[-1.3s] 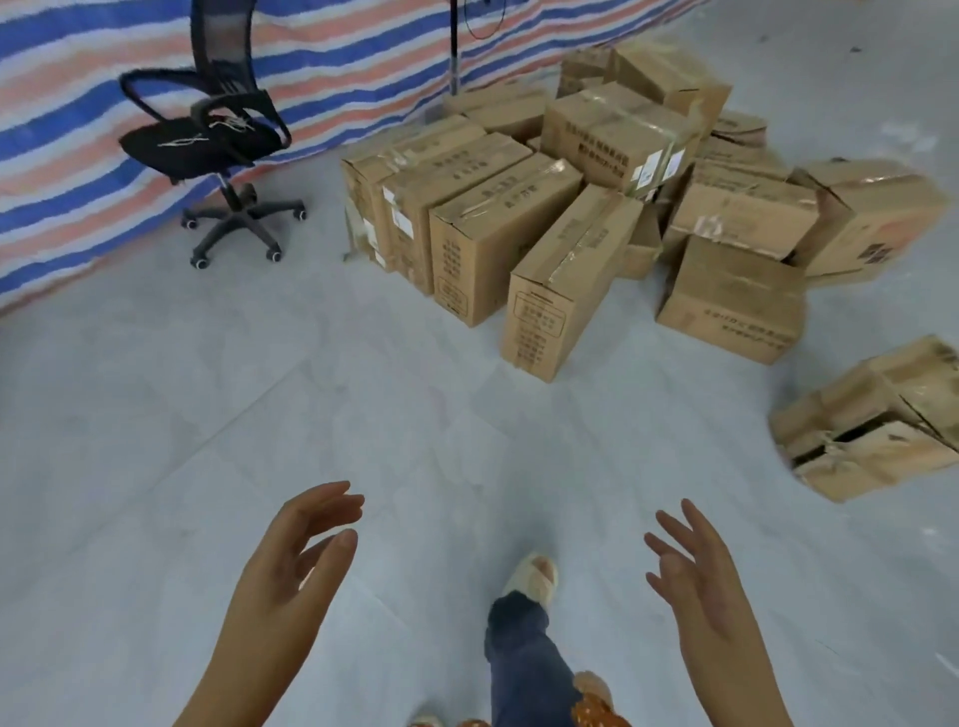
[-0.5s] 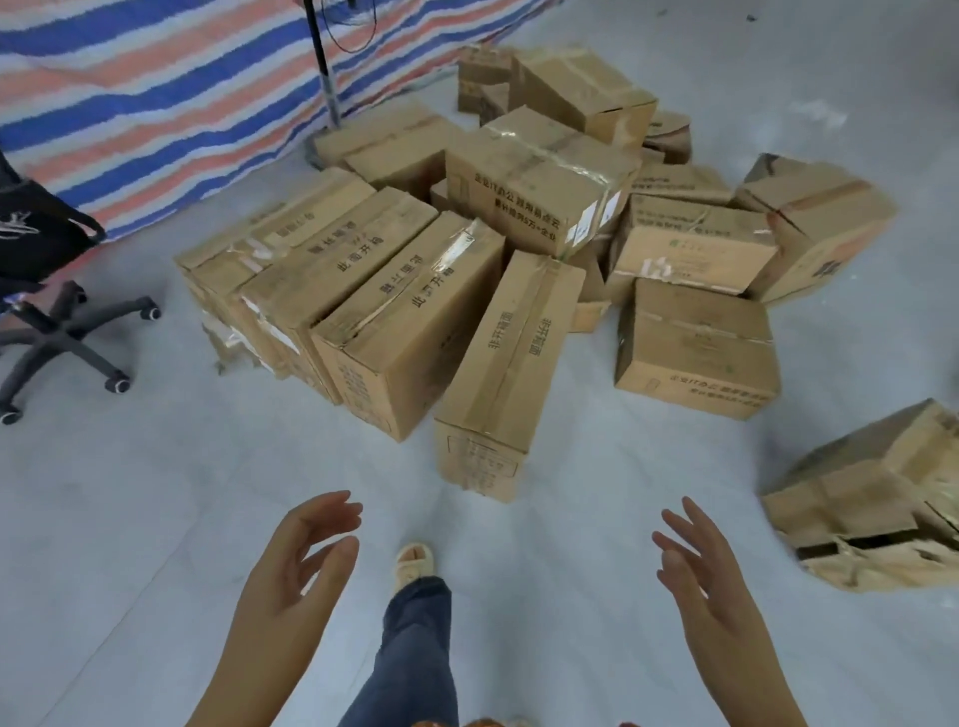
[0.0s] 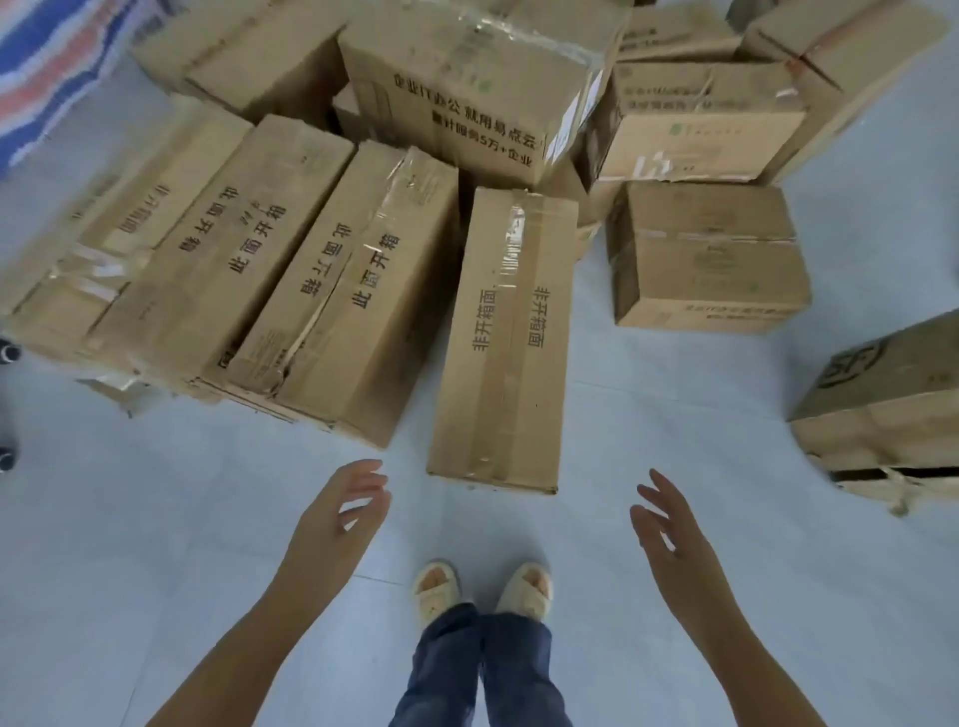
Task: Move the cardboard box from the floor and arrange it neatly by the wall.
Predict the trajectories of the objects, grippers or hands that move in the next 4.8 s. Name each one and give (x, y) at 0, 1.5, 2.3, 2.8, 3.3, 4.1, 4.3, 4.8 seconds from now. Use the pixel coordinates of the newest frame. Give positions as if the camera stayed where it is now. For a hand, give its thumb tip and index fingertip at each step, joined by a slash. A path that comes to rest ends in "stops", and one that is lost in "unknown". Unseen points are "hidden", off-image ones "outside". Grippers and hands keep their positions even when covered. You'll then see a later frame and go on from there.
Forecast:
long taped cardboard box: (506, 337) (511, 337) (582, 310) outside hidden hidden hidden hidden
left hand: (386, 493)/(388, 468) (393, 441)/(404, 430) outside/(613, 657) unknown
right hand: (633, 506)/(644, 468) (635, 451)/(610, 419) outside unknown

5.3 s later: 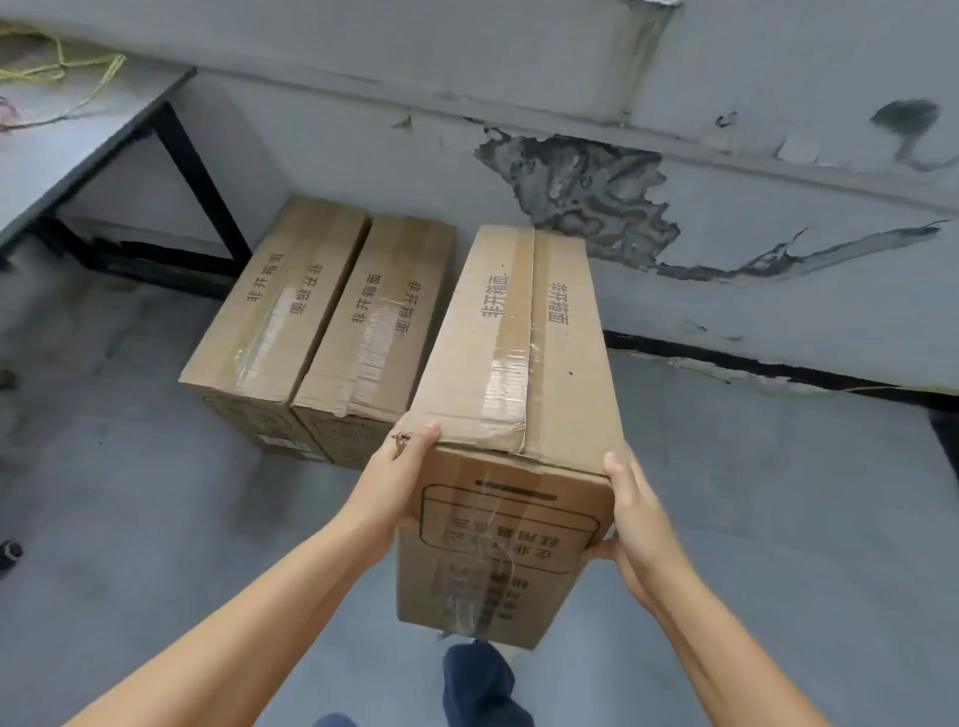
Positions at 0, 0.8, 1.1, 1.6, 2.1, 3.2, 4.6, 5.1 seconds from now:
long taped cardboard box: (514, 412) (479, 376) (472, 347) (474, 334) (475, 345) (475, 345) hidden hidden
left hand: (433, 419)/(431, 408) (423, 450)/(421, 459) (411, 422)/(417, 429) (408, 410)/(404, 413) (399, 362)/(412, 312) outside unknown
right hand: (607, 449)/(593, 426) (518, 461)/(519, 443) (504, 432)/(506, 413) (498, 416)/(500, 399) (600, 394)/(600, 334) unknown

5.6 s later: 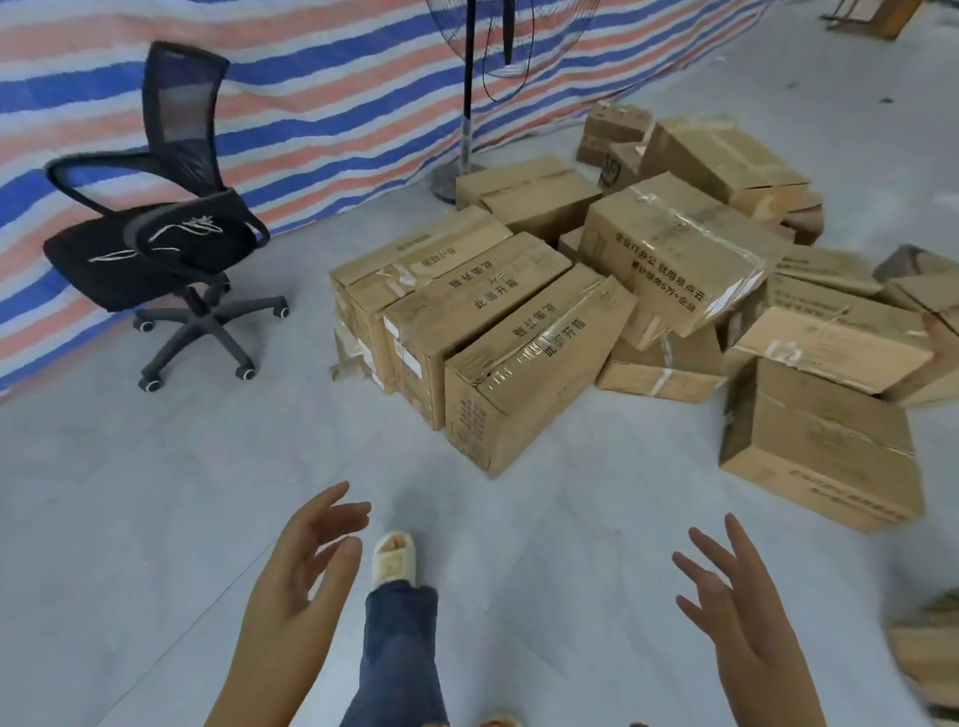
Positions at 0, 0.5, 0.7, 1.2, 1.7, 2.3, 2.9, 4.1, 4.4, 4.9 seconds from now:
long cardboard box with loose flaps: (536, 364) (536, 364) (536, 364) (543, 358) (546, 356) (560, 324) (609, 311) hidden hidden hidden
left hand: (355, 533)/(363, 487) (417, 280)/(427, 261) (448, 306)/(456, 289) (464, 366)/(467, 361) (485, 343)/(486, 340) (493, 284)/(490, 292) (574, 292)/(573, 299) unknown
right hand: (696, 570)/(716, 503) (569, 348)/(593, 329) (542, 362)/(560, 351) (506, 391)/(523, 396) (545, 371)/(555, 373) (580, 326)/(582, 321) (721, 305)/(709, 294) unknown

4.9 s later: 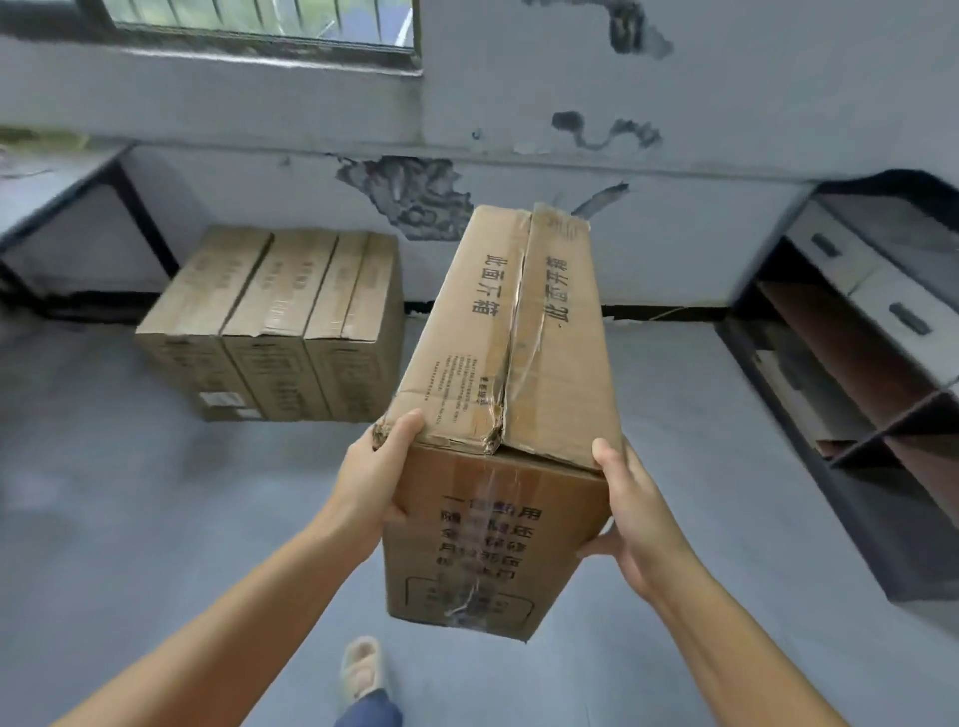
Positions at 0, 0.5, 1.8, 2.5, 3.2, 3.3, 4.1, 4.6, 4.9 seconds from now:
long cardboard box with loose flaps: (509, 412) (424, 293) (421, 285) (417, 291) stops
left hand: (416, 410)/(427, 417) (353, 255)/(358, 260) (392, 319)/(392, 315) (382, 339)/(386, 336) (376, 204)/(379, 194) (386, 185)/(386, 175) (406, 186)/(422, 170) (413, 224)/(442, 213) (399, 305)/(437, 300)
right hand: (599, 436)/(584, 416) (467, 270)/(463, 271) (450, 318)/(456, 310) (439, 329)/(443, 326) (464, 201)/(467, 196) (478, 196)/(481, 189) (494, 245)/(522, 230) (410, 335)/(459, 335) (311, 473)/(362, 508)

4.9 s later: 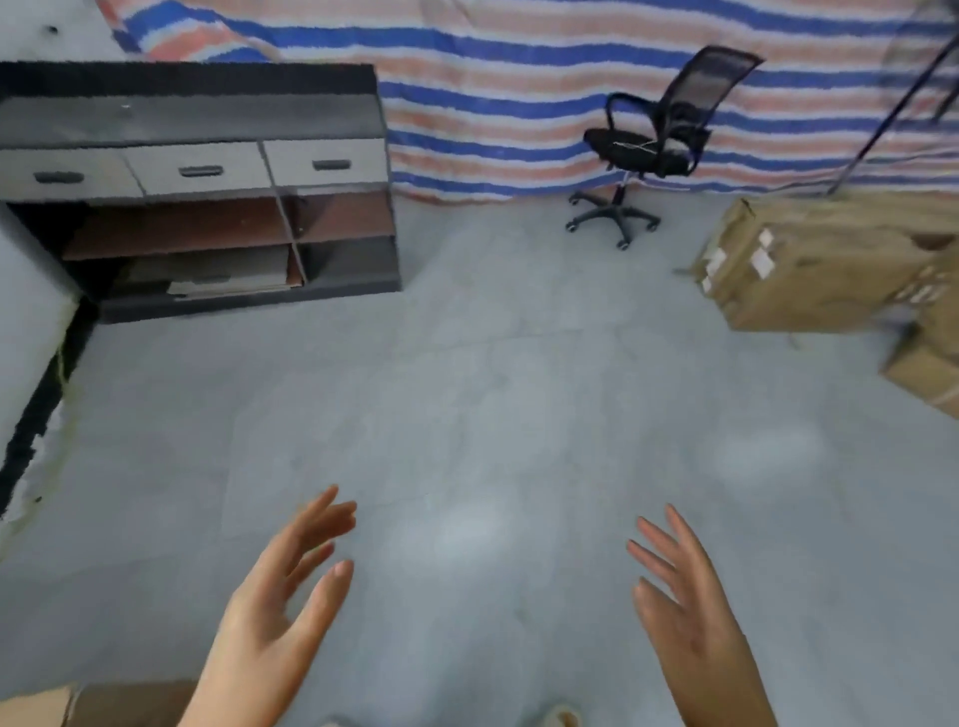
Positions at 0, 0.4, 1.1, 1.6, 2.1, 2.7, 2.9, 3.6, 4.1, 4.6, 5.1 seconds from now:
long cardboard box with white labels: (824, 267) (824, 267) (824, 267) (824, 267) (824, 267) (824, 267) (824, 267) (824, 266) (832, 276) (853, 252) (920, 159)
left hand: (338, 562)/(339, 490) (723, 506)/(721, 452) (820, 281)/(823, 258) (866, 221)/(880, 199) (846, 165)/(844, 155) (817, 124)/(823, 117) (824, 131)/(825, 128) (768, 228)/(764, 231) (795, 237)/(789, 244) (837, 196)/(833, 198) (886, 101)/(878, 111)
right hand: (624, 593)/(643, 507) outside outside outside outside (915, 160)/(929, 154) (904, 168)/(912, 167) (800, 252)/(802, 265) (820, 261)/(820, 273) (877, 224)/(878, 228) (948, 122)/(955, 123)

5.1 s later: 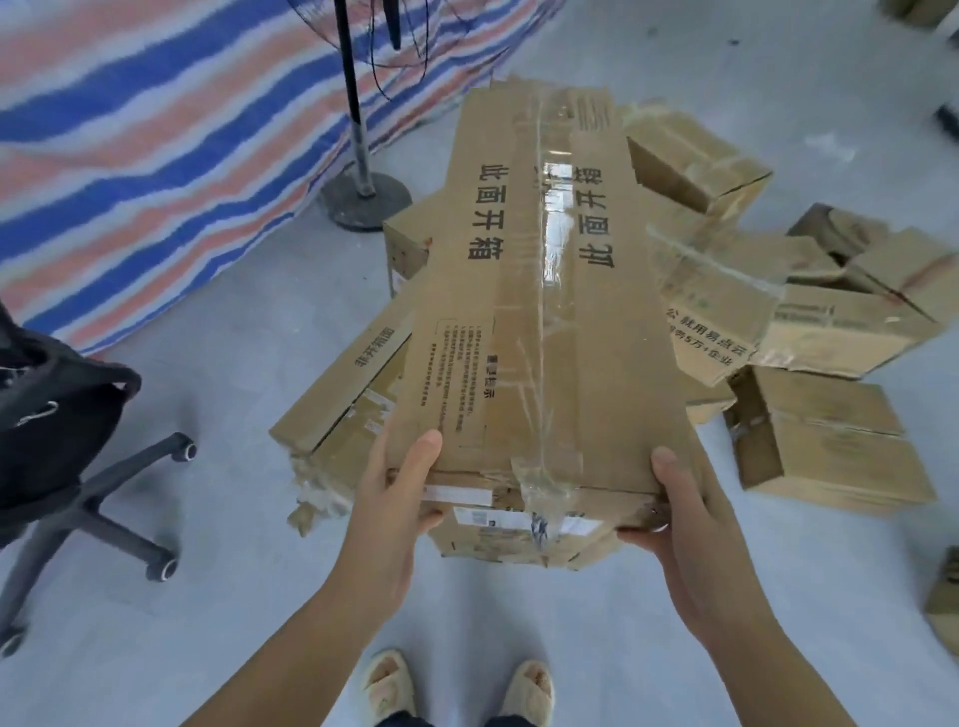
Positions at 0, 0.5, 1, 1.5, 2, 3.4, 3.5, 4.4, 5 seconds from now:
long cardboard box with white labels: (536, 322) (358, 275) outside hidden hidden hidden hidden hidden hidden
left hand: (442, 438)/(424, 399) outside/(339, 658) unknown
right hand: (655, 452)/(654, 416) (667, 472)/(622, 405) unknown

